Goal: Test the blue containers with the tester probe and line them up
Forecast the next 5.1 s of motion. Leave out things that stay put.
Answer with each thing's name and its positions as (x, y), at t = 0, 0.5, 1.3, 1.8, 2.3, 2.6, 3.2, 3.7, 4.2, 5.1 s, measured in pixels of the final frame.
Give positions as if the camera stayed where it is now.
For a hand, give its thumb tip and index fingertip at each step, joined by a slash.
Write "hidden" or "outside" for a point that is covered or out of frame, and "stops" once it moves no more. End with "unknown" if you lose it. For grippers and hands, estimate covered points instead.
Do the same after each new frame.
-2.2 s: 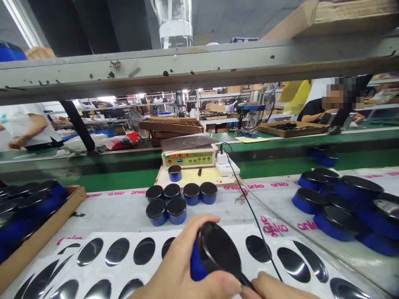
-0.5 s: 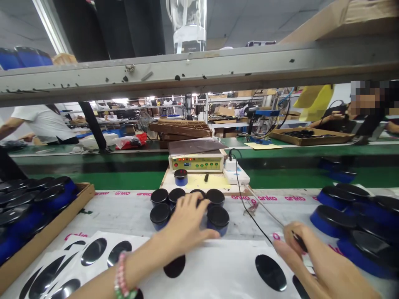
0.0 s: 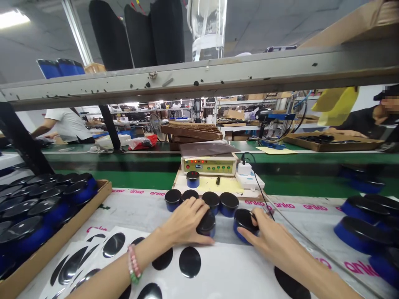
blue container with black lid: (245, 224) (249, 227) (247, 228) (247, 228) (247, 228) (247, 228) (247, 228) (247, 228) (247, 228) (248, 204)
blue container with black lid: (173, 199) (176, 193) (193, 206) (124, 201) (144, 196) stops
blue container with black lid: (190, 197) (190, 197) (190, 197) (190, 197) (191, 197) (202, 211) (160, 208) (134, 209) (145, 211) (144, 212)
blue container with black lid: (186, 222) (202, 223) (202, 223) (202, 223) (202, 223) (202, 223) (202, 223) (202, 223) (202, 223) (204, 220)
blue container with black lid: (206, 224) (225, 229) (225, 229) (225, 229) (225, 229) (225, 229) (225, 229) (225, 229) (225, 229) (229, 227)
black tester probe with cable: (254, 219) (240, 196) (201, 197) (266, 167) (225, 195) (219, 201) (253, 200) (279, 199) (310, 191) (262, 205)
left hand: (216, 244)/(211, 209) (194, 208)/(193, 189) (198, 222)/(198, 200) (134, 201)/(124, 192) (195, 209)/(189, 188) (206, 228)/(201, 201) (165, 219)/(162, 199) (140, 216)/(137, 205) (144, 223)/(154, 194) (235, 252)/(228, 212)
right hand: (240, 224)/(252, 224) (229, 204)/(236, 204) (188, 204)/(201, 203) (246, 166)/(250, 170) (211, 199)/(212, 192) (200, 210)/(200, 202) unknown

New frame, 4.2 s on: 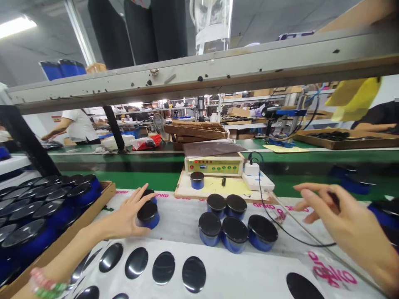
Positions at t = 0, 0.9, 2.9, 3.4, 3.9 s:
blue container with black lid: (262, 232) (261, 210) (260, 213) stops
blue container with black lid: (209, 228) (210, 226) (217, 225) (217, 225) hidden
blue container with black lid: (234, 234) (238, 235) (242, 230) stops
black tester probe with cable: (334, 199) (275, 212) hidden hidden hidden
left hand: (147, 228)/(158, 198) (246, 264)/(237, 218) unknown
right hand: (298, 190)/(302, 193) (267, 222)/(268, 221) unknown

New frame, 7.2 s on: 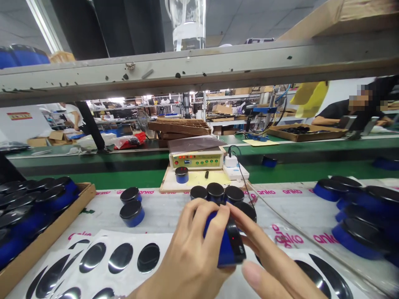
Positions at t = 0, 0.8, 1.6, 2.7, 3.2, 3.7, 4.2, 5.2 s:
blue container with black lid: (215, 193) hidden (218, 185) (194, 179) (177, 177) (151, 197) (156, 198) (153, 200)
blue container with black lid: (223, 238) (227, 216) (254, 200) stops
black tester probe with cable: hidden hidden hidden (206, 169) (235, 146) hidden hidden hidden
left hand: (224, 238)/(228, 210) (258, 237)/(237, 185) (240, 199)/(241, 183) (206, 193)/(199, 165) (181, 187)/(174, 167) (157, 203)/(146, 192) (164, 208)/(163, 184) (187, 197)/(190, 182)
right hand: (245, 256)/(231, 209) (262, 231)/(237, 212) unknown

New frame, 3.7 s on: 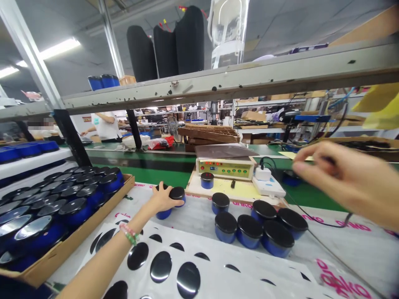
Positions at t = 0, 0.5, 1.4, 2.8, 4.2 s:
blue container with black lid: (207, 180) (207, 180) (207, 180) (168, 275) (218, 298)
round black sticker: hidden hidden hidden (194, 281) (225, 296)
left hand: (183, 203)/(173, 191) (190, 209)/(190, 186) (212, 203)/(216, 189) (171, 269)/(168, 252) outside/(213, 267)

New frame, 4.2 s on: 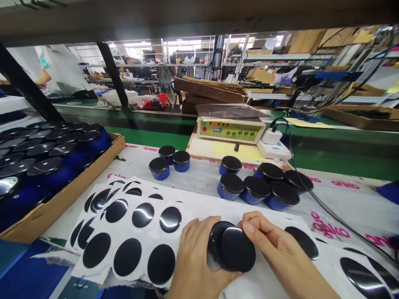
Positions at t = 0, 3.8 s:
left hand: (237, 266)/(222, 222) (223, 208)/(222, 182)
right hand: (245, 222)/(247, 242) (240, 149)/(236, 138)

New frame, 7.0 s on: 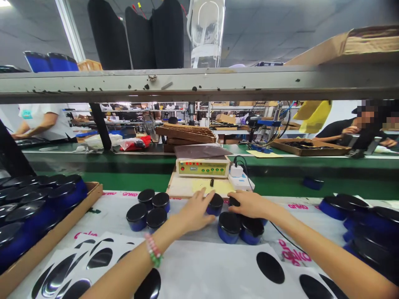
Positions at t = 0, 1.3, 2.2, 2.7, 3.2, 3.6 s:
blue container with black lid: (235, 201) (237, 209) stops
blue container with black lid: (252, 229) (258, 235) (257, 230) stops
blue container with black lid: (262, 216) (262, 216) (258, 208) (218, 190) (175, 204) (177, 205)
left hand: (212, 218)/(213, 192) (236, 248)/(229, 215) (236, 248)/(228, 214) (239, 250)/(228, 210) (236, 247)/(226, 199) (235, 246)/(225, 203)
right hand: (232, 208)/(228, 197) (263, 246)/(245, 223) (252, 208)/(251, 201) (221, 189)/(216, 180) (173, 202)/(169, 201) (172, 204)/(171, 197)

